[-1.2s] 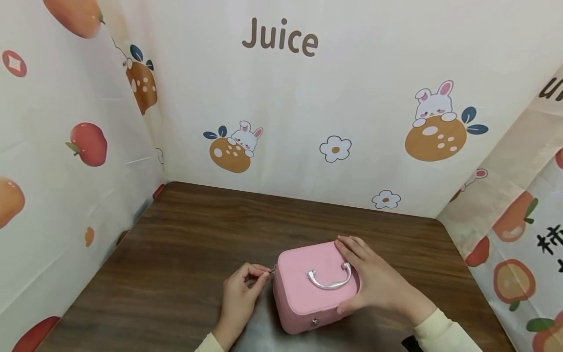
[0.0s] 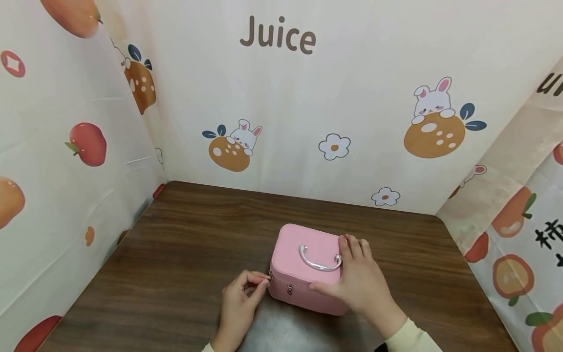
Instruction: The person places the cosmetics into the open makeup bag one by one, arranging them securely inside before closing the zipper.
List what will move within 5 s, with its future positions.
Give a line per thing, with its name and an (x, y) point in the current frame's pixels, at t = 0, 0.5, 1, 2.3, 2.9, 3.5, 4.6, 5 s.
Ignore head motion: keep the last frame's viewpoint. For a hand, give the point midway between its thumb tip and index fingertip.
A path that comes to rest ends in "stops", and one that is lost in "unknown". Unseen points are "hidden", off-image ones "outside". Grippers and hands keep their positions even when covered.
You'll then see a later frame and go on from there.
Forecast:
left hand: (267, 285) (263, 280) (265, 278) (272, 272) (278, 247) (283, 229) (294, 289) (280, 281)
right hand: (327, 264) (340, 273) (337, 274) (335, 273) (335, 274) (332, 290) (318, 225) (326, 229)

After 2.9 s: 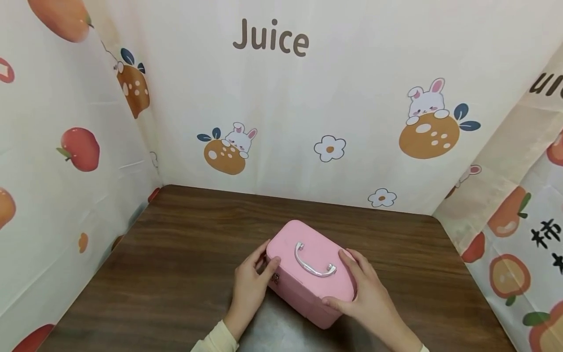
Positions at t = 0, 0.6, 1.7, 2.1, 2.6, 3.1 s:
pink makeup case with silver handle: (311, 271) (309, 273) (308, 275) (300, 272) (299, 266) (301, 264)
left hand: (274, 251) (279, 232) (289, 293) (275, 285) (259, 251) (259, 232)
right hand: (331, 277) (328, 294) (314, 227) (322, 232) (339, 246) (347, 260)

